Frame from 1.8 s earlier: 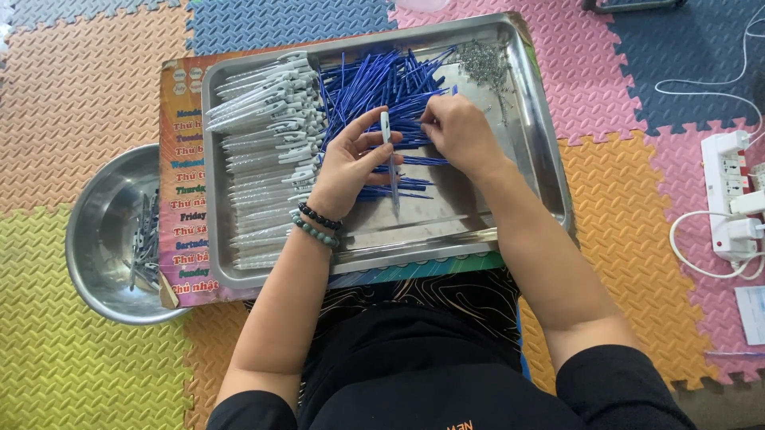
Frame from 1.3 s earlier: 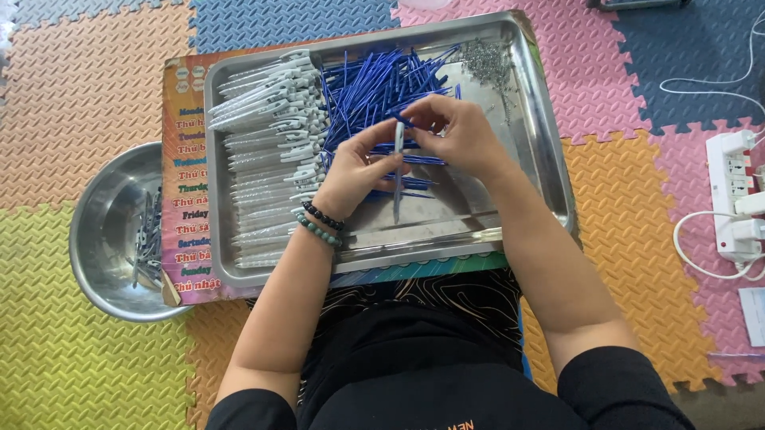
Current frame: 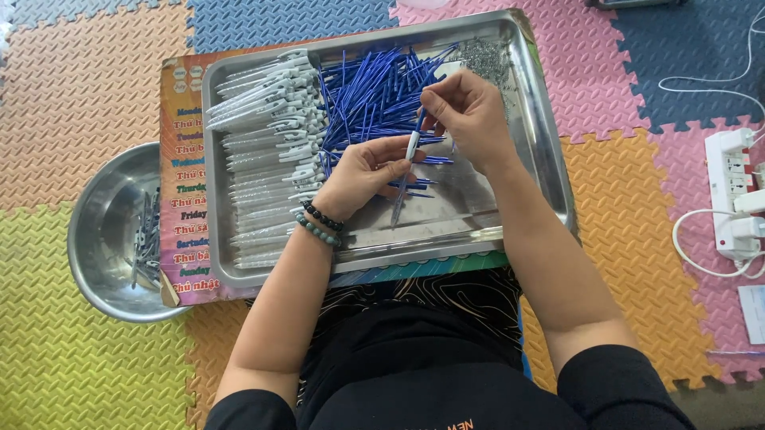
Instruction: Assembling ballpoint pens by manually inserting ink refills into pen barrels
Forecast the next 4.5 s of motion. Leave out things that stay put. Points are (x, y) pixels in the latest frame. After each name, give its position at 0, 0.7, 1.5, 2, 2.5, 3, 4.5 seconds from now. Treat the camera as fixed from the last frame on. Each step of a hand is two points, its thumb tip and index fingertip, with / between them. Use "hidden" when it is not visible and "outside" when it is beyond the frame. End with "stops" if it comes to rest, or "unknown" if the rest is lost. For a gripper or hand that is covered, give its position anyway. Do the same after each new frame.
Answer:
white and clear pen barrel: (404, 178) (402, 175) (400, 179) (400, 182) (403, 185) (404, 190) (404, 193)
right hand: (422, 101)/(430, 98) (416, 112)/(415, 103) (410, 117)/(413, 119) (409, 123)/(416, 126) (414, 123)/(418, 129) (417, 130)/(420, 135) (420, 140)/(413, 140)

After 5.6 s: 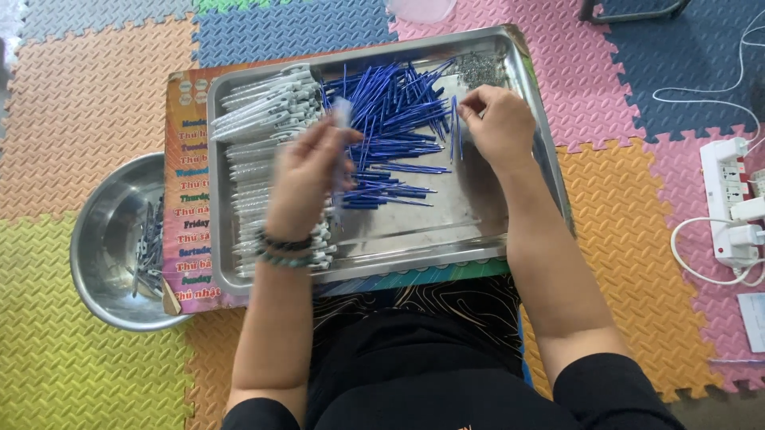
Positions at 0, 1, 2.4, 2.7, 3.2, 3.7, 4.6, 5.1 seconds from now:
thin blue ink refill: hidden hidden hidden hidden (464, 134) (461, 128) (448, 89) (439, 99)
left hand: (339, 135)/(344, 112) (130, 189)/(104, 173) (413, 170)/(412, 130) (414, 172)/(415, 135) (412, 170)/(412, 131) (408, 170)/(409, 132) (416, 174)/(418, 144) (416, 177)/(422, 152)
right hand: (463, 111)/(466, 109) (457, 112)/(448, 95) (419, 122)/(421, 110) (419, 127)/(422, 117) (450, 89)/(450, 94) (467, 120)/(472, 120) (443, 91)/(470, 43) (436, 103)/(455, 49)

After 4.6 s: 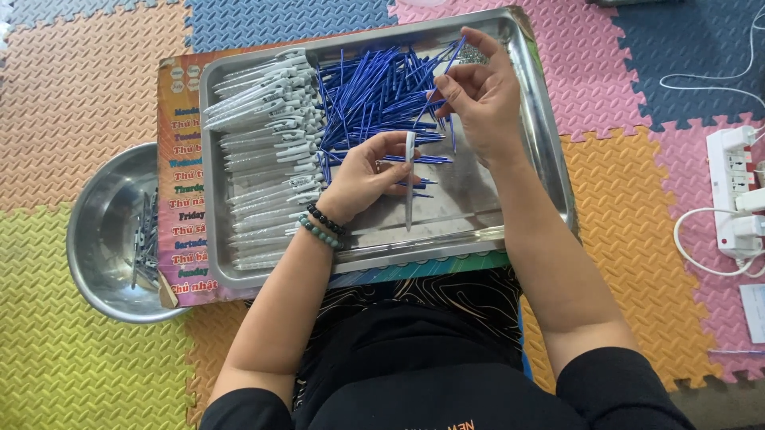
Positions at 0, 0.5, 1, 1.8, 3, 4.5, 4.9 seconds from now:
white and clear pen barrel: (409, 179) (410, 184) (406, 177) (395, 158) (406, 178) stops
thin blue ink refill: (441, 81) (433, 91) (404, 129) hidden hidden hidden hidden
short blue pen plunger: hidden hidden hidden (429, 125) (424, 104) (418, 123) (415, 131)
left hand: (410, 169)/(412, 138) (411, 172)/(417, 146) (404, 161)/(406, 131) (393, 148)/(381, 101) (408, 170)/(411, 137) stops
right hand: (437, 83)/(465, 32) (430, 95)/(449, 39) (407, 130)/(402, 124) (433, 125)/(433, 119) (418, 111)/(426, 85) (418, 108)/(421, 114) (412, 124)/(417, 128)

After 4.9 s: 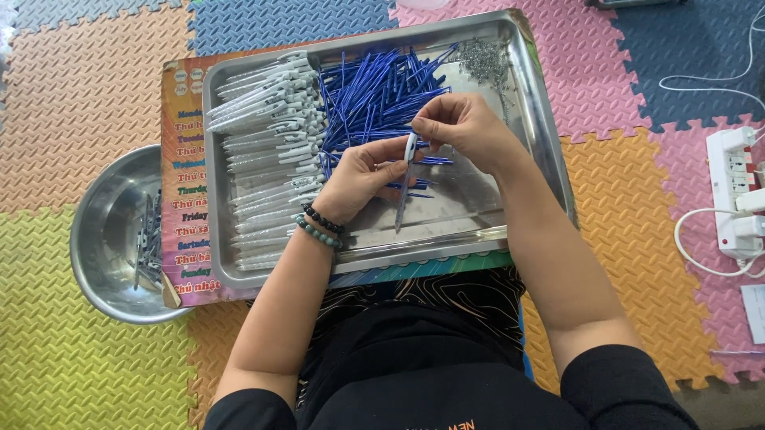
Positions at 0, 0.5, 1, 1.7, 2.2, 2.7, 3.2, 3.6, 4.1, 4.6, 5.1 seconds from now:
white and clear pen barrel: (404, 183) (404, 181) (397, 170) (314, 130) (119, 243) hidden hidden hidden hidden hidden hidden
white and clear pen barrel: hidden hidden hidden hidden hidden hidden (275, 188) (329, 154) (408, 160) (406, 162) (388, 149)
left hand: (404, 166)/(410, 139) (404, 165)/(410, 139) (397, 151)/(401, 126) (299, 116)/(298, 78) (115, 225)/(103, 207) (120, 197)/(100, 178) (282, 203)/(287, 182) (336, 148)/(338, 130) (410, 155)/(412, 126) (408, 161)/(413, 129) (380, 135)/(377, 100)
right hand: (412, 123)/(417, 127) (410, 127)/(415, 129) (476, 85)/(479, 85) (455, 87)/(441, 72) (448, 100)/(448, 97) (446, 108)/(446, 103) (452, 88)/(458, 84) (432, 94)/(437, 87) (420, 99)/(429, 91) (415, 116)/(421, 107) (421, 133)/(419, 129)

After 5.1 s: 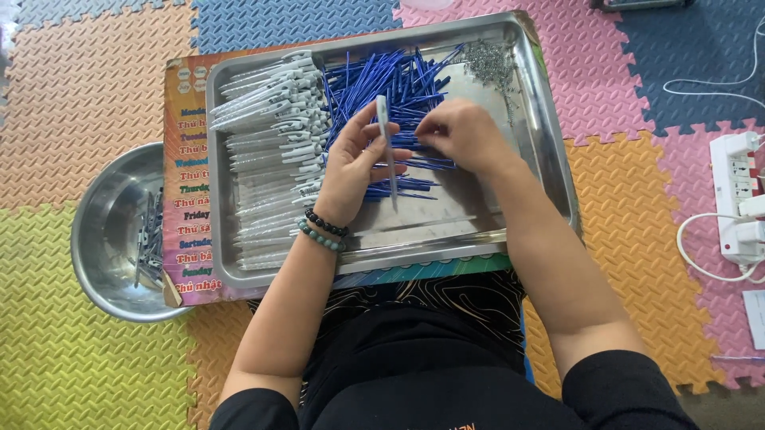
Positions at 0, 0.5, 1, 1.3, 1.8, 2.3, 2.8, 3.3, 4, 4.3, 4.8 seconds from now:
white and clear pen barrel: (388, 152) (397, 159) (412, 177) (413, 178) (414, 187) (420, 197) (407, 175) (364, 157) (388, 180) (393, 190) (397, 191)
thin blue ink refill: hidden (425, 129) (442, 83) (444, 84) (433, 101) (434, 109) (411, 115) hidden hidden hidden hidden
short blue pen plunger: hidden hidden hidden hidden hidden hidden hidden hidden (417, 99) (418, 108) (408, 127)
left hand: (381, 137)/(378, 102) (395, 148)/(388, 105) (412, 172)/(413, 126) (412, 175)/(417, 128) (412, 180)/(414, 135) (417, 190)/(421, 146) (406, 166)/(407, 119) (358, 146)/(348, 100) (385, 162)/(384, 126) (394, 173)/(399, 145) (399, 178)/(406, 148)
right hand: (422, 136)/(419, 132) (430, 134)/(427, 126) (432, 106)/(462, 33) (437, 97)/(470, 32) (429, 115)/(447, 59) (432, 120)/(446, 66) (412, 106)/(412, 103) (407, 143)/(406, 140) (412, 117)/(415, 83) (417, 106)/(419, 85) (407, 114)/(412, 105)

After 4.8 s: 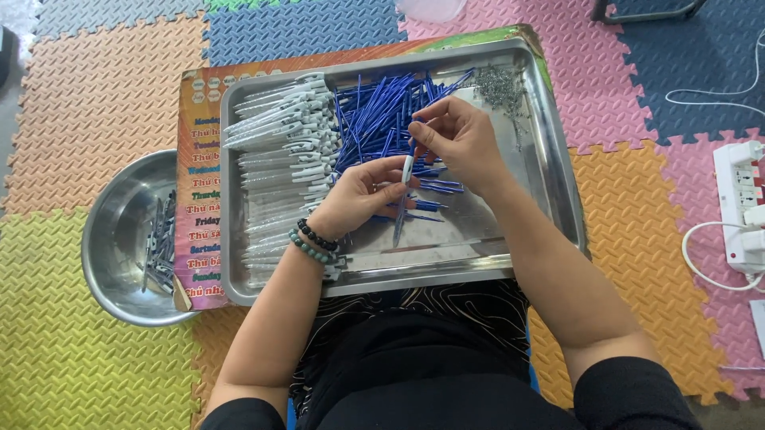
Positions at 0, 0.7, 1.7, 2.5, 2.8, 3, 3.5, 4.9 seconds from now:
white and clear pen barrel: (402, 201) (400, 200) (399, 204) (398, 205) (373, 181) (287, 148) (132, 232) hidden
left hand: (404, 188)/(411, 159) (400, 186)/(409, 159) (398, 185)/(408, 161) (398, 182)/(407, 161) (380, 159)/(382, 137) (300, 131)/(289, 106) (127, 223)/(113, 212) (424, 191)/(424, 142)
right hand: (412, 126)/(418, 117) (410, 137)/(411, 133) (408, 143)/(411, 151) (421, 139)/(418, 139) (520, 98)/(521, 96) (522, 114)/(525, 111) (522, 123)/(523, 120) (426, 127)/(434, 110)

